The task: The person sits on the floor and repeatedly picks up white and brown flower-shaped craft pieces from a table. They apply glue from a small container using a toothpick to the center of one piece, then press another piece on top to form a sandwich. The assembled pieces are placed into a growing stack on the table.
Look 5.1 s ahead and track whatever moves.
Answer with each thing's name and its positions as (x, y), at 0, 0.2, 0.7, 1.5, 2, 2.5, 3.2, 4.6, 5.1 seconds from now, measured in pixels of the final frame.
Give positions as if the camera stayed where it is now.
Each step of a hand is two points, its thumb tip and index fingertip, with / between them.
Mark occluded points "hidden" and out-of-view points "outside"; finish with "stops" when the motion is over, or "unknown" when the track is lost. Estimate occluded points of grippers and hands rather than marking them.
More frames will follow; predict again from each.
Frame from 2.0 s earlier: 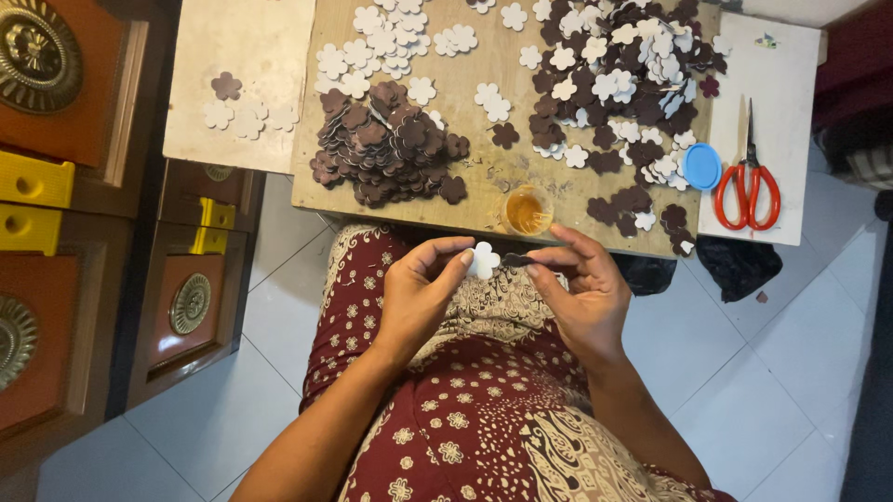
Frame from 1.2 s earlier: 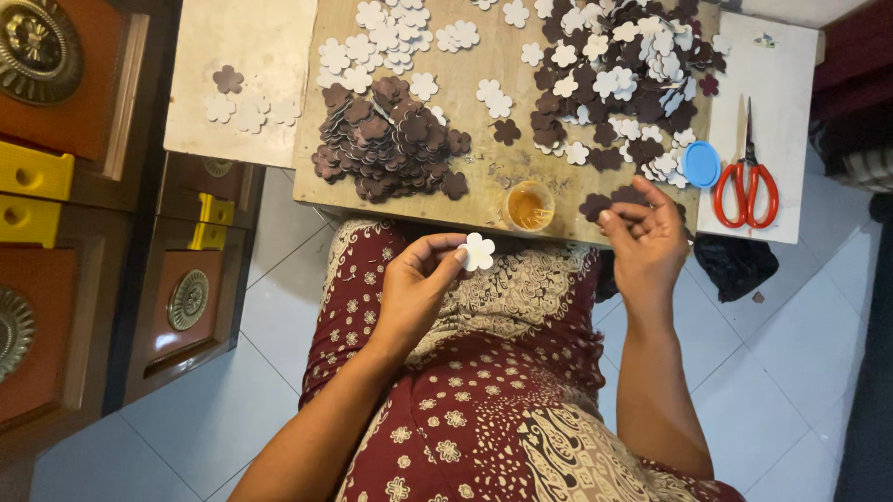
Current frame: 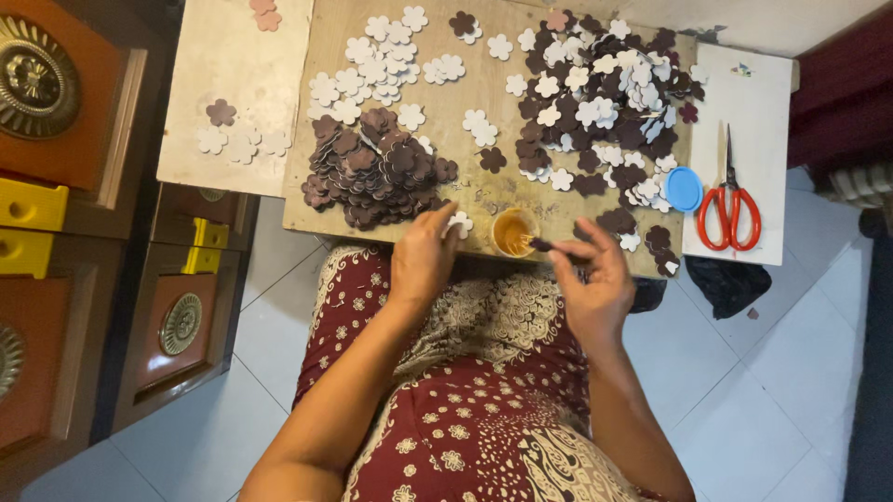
white and brown flower cutout: (540, 244) (515, 274) (489, 284) (484, 288) (499, 287) (509, 277) (522, 268) (485, 300) (482, 314)
white and brown flower cutout: (410, 117) (410, 117) (410, 117) (410, 117) (410, 117) (410, 117) hidden (477, 297) (478, 314)
left hand: (456, 227)/(452, 204) (499, 264)/(503, 244) (475, 283)/(479, 250) (465, 287)/(467, 248) (481, 284)/(486, 254) (491, 272)/(497, 249) (411, 103)/(412, 107) (459, 291)/(474, 267) (448, 283)/(474, 269)
right hand: (555, 258)/(583, 224) (521, 282)/(534, 264) (509, 306)/(494, 287) (587, 280)/(588, 262) (516, 306)/(522, 297) (519, 297)/(524, 284) (533, 283)/(554, 260) (505, 298)/(511, 247) (502, 311)/(500, 252)

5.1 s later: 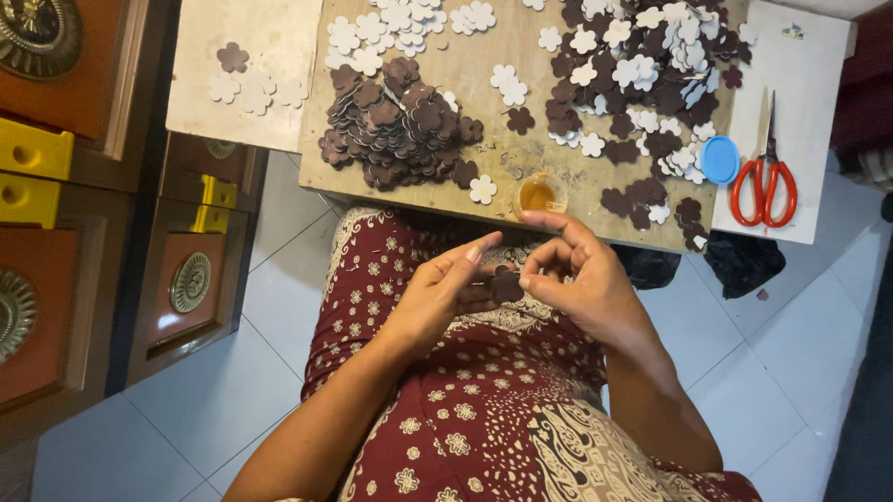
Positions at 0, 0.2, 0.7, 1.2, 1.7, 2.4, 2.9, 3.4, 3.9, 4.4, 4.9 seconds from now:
white and brown flower cutout: (505, 284) (504, 284) (503, 279) (497, 272) (494, 260) (488, 260) (487, 259) (486, 253) stops
white and brown flower cutout: (500, 284) (498, 285) (500, 279) (496, 272) (494, 260) (488, 260) (487, 259) (486, 253) stops
left hand: (470, 251)/(496, 238) (475, 254)/(497, 238) (498, 284)/(497, 238) (488, 274)/(486, 228) (490, 282)/(476, 224) (486, 273)/(472, 232) (468, 255)/(467, 228) (478, 261)/(465, 225) (462, 246)/(472, 235) (475, 266)/(471, 235) (474, 265)/(470, 240)
right hand: (527, 282)/(526, 220) (523, 281)/(524, 220) (518, 282)/(521, 218) (522, 273)/(534, 213) (509, 265)/(522, 216) (501, 263)/(513, 215) (500, 257)/(512, 213) (503, 252)/(507, 212) (501, 261)/(509, 215) (498, 265)/(507, 219) (495, 270)/(505, 219)

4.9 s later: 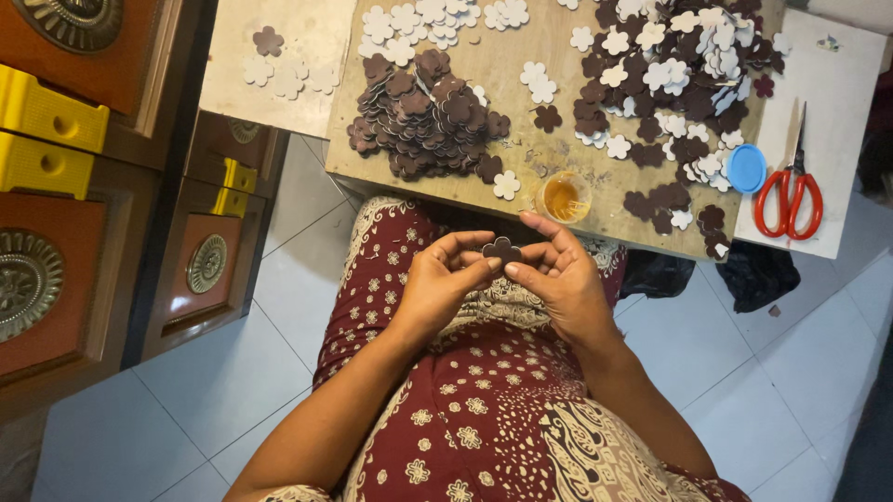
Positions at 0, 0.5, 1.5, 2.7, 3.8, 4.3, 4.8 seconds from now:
white and brown flower cutout: (543, 89) (543, 89) (543, 89) (543, 89) (526, 131) (466, 206) (467, 198)
white and brown flower cutout: (653, 155) (653, 155) (653, 155) (653, 155) hidden hidden (600, 210)
left hand: (492, 262)/(489, 238) (498, 261)/(494, 233) (501, 258)/(495, 231) (467, 78)/(461, 78) (522, 124)/(517, 113) (456, 205)/(453, 194) (521, 223)/(517, 205)
right hand: (513, 269)/(526, 218) (512, 270)/(523, 220) (518, 261)/(532, 217) (588, 213)/(617, 175) (637, 178)/(682, 123) (650, 170)/(680, 112) (613, 215)/(643, 170)

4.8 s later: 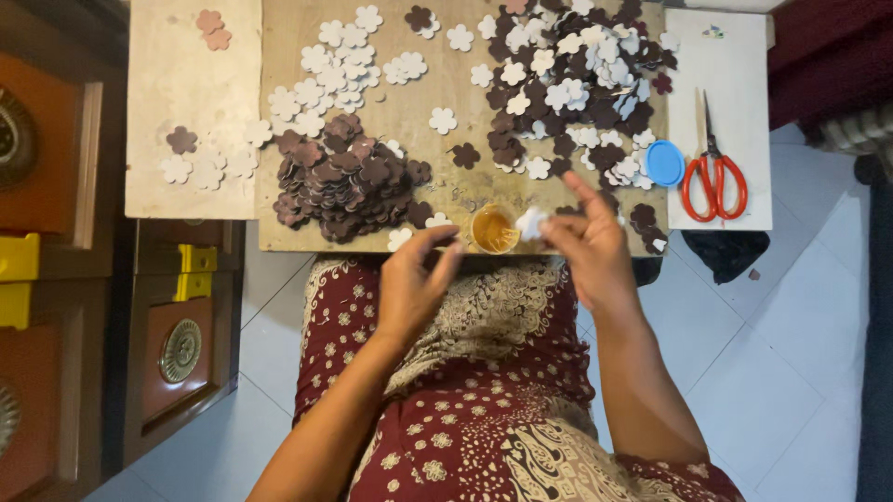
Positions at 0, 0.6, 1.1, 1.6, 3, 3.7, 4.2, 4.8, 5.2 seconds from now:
white and brown flower cutout: (400, 240) (400, 240) (400, 240) (400, 240) (400, 240) (399, 233) (438, 264) (448, 303) (448, 303)
white and brown flower cutout: (532, 223) (432, 274) (427, 274) (428, 273) (454, 285) (469, 277) (468, 287) (465, 302) (459, 301)
left hand: (460, 251)/(454, 233) (428, 276)/(429, 271) (424, 277)/(426, 265) (423, 274)/(427, 261) (442, 281)/(442, 248) (416, 256)/(415, 234) (430, 257)/(437, 244) (425, 274)/(463, 275) (427, 275)/(464, 276)
right hand: (546, 225)/(568, 176) (481, 259)/(497, 226) (482, 251)/(499, 224) (487, 273)/(505, 246) (502, 312)/(482, 303) (490, 287)/(497, 246) (490, 287)/(496, 243) (485, 299)/(484, 247) (478, 295)/(481, 247)

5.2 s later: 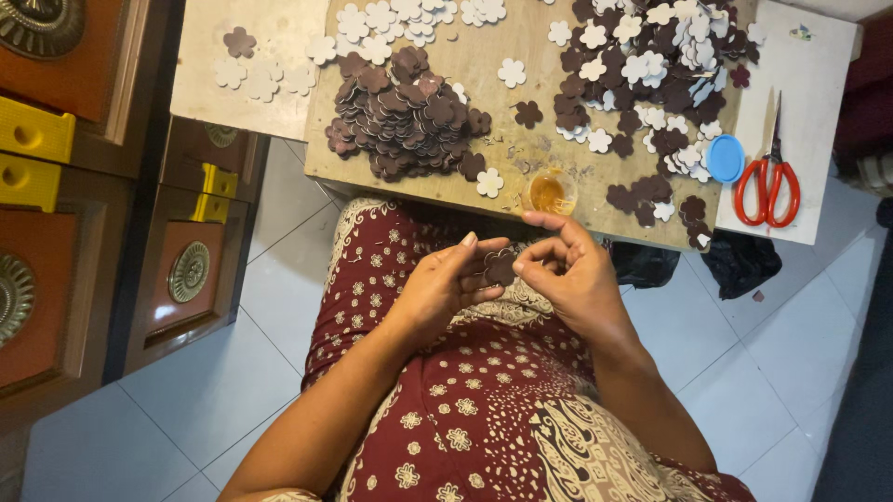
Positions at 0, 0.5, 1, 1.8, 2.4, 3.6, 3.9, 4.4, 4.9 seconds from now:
left hand: (469, 238)/(503, 246) (492, 265)/(502, 246) (486, 257)/(494, 235) (499, 271)/(485, 227) (500, 284)/(492, 239) (416, 100)/(401, 69) (344, 45)/(338, 23) (371, 28)/(377, 26) (415, 24)/(411, 16)
right hand: (518, 266)/(528, 219) (514, 267)/(525, 218) (513, 263)/(528, 219) (514, 262)/(528, 218) (507, 265)/(517, 221) (550, 241)/(574, 194) (564, 233)/(587, 192) (574, 239)/(599, 201) (597, 230)/(625, 198)

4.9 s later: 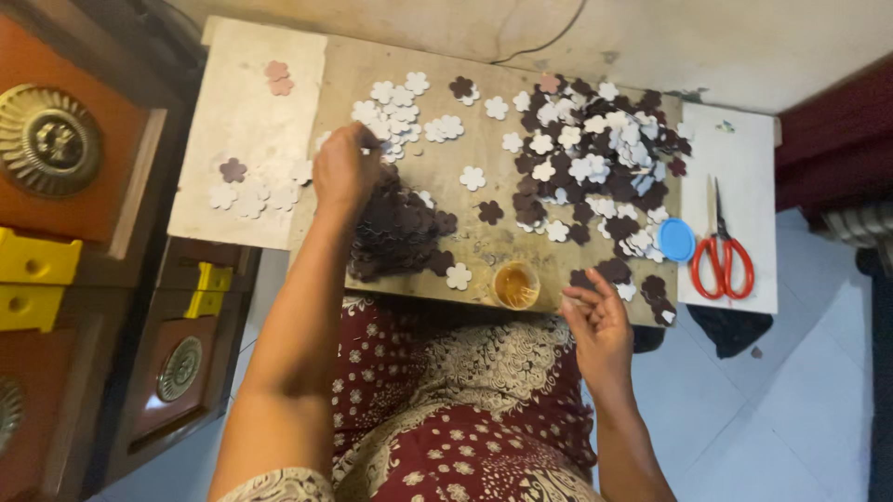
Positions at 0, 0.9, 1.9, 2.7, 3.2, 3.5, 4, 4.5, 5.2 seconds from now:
white and brown flower cutout: (579, 233) hidden (437, 327) (450, 320) (472, 324) (484, 332) (488, 338) (484, 336) (513, 324)
white and brown flower cutout: (367, 141) (471, 211) (468, 204) stops
left hand: (383, 140)/(378, 134) (478, 237)/(477, 228) (448, 327)/(447, 321) (446, 324)/(450, 309) (461, 326)/(466, 299) (470, 336)/(476, 305) (471, 339)/(477, 308) (467, 333)/(474, 303) (475, 281)/(480, 270)
right hand: (566, 304)/(589, 272) (576, 238)/(599, 199) (490, 313)/(509, 282) (501, 322)/(520, 299) (546, 375)/(532, 358) (511, 358)/(493, 341) (504, 357)/(486, 337) (555, 389)/(542, 393) (527, 336)/(551, 293)

